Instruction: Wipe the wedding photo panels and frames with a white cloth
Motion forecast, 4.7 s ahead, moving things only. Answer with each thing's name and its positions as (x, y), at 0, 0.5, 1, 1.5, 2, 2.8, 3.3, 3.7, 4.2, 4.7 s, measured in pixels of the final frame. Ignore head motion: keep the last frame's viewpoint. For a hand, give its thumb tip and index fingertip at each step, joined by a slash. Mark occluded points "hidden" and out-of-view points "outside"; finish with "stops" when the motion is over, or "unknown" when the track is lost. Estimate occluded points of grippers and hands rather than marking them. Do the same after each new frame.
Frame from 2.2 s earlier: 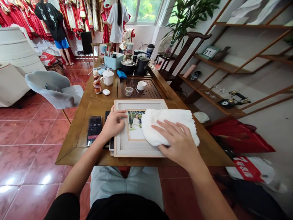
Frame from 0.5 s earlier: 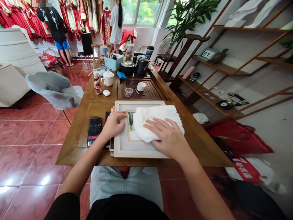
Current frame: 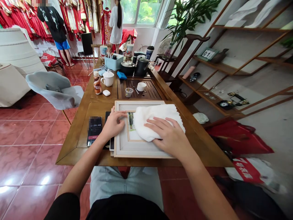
white cloth: (158, 122) (159, 120) (155, 121) (156, 120) (156, 119) (153, 116) (152, 117) (149, 118) (149, 124) (156, 123)
right hand: (154, 134)/(145, 126) (154, 133)/(145, 123) (150, 134)/(141, 124) (151, 132)/(142, 122) (149, 132)/(141, 121) (149, 129)/(139, 118) (149, 130)/(136, 119) (148, 131)/(135, 120) (150, 138)/(135, 129) (154, 136)/(141, 127)

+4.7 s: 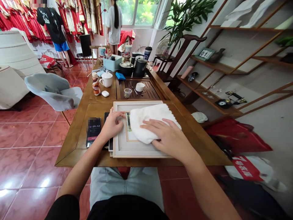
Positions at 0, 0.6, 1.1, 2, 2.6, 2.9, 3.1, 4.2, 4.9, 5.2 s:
white cloth: (154, 123) (155, 126) (163, 124) (165, 131) (167, 134) (145, 139) (146, 139) (169, 135) (147, 135) (171, 136)
right hand: (153, 136)/(140, 127) (154, 139)/(141, 131) (160, 140)/(148, 132) (165, 145)/(151, 138) (167, 150)/(151, 141) (144, 156)/(130, 147) (148, 157)/(132, 147) (167, 149)/(153, 140) (146, 152)/(133, 142) (167, 151)/(154, 142)

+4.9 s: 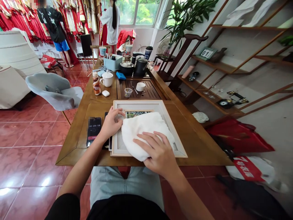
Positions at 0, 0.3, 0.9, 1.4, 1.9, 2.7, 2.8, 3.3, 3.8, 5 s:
white cloth: (146, 134) (171, 135) (161, 128) (149, 123) (151, 124) (251, 158) (251, 159) (220, 143) (216, 137) (189, 121)
wood-framed wedding photo with white mat: (142, 126) (142, 126) (142, 126) (145, 125) (153, 126) (253, 159) (250, 161) (220, 145) (201, 137) (187, 129)
left hand: (118, 121)/(124, 117) (118, 120)/(124, 117) (117, 120)/(124, 117) (117, 120)/(124, 116) (119, 119)/(125, 113) (200, 139)/(221, 138) (200, 143)/(219, 142) (186, 138)/(198, 136) (200, 149)/(199, 135) (131, 133)/(134, 127)
right hand: (146, 151)/(133, 141) (166, 150)/(154, 141) (162, 143)/(145, 133) (171, 129)/(171, 114) (172, 126)/(165, 115) (273, 166)/(263, 159) (272, 166)/(262, 159) (239, 146)/(230, 141) (221, 139)/(215, 134) (191, 127)/(190, 123)

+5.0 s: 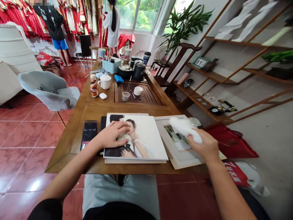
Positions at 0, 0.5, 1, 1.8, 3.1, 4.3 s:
white cloth: (185, 129) (136, 119) (138, 122) (139, 134) (138, 129) (141, 126)
left hand: (127, 140)/(131, 134) (121, 131)/(123, 121) (118, 128)/(122, 119) (117, 128)/(121, 122) stops
right hand: (187, 135)/(186, 130) (134, 130)/(131, 124) (143, 137)/(137, 130) (148, 149)/(142, 144) (143, 148)/(135, 139) (144, 143)/(139, 136)

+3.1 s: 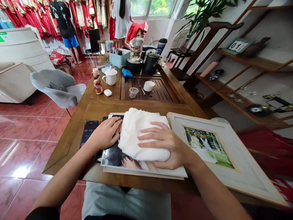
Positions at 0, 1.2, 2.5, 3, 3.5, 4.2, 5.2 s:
white cloth: (144, 134) (148, 130) (151, 133) (154, 132) (155, 130) (152, 140) (155, 134)
right hand: (150, 158)/(139, 147) (151, 152)/(144, 144) (157, 155)/(149, 149) (157, 151)/(150, 146) (159, 150)/(152, 145) (160, 159)/(150, 154) (160, 155)/(151, 150)

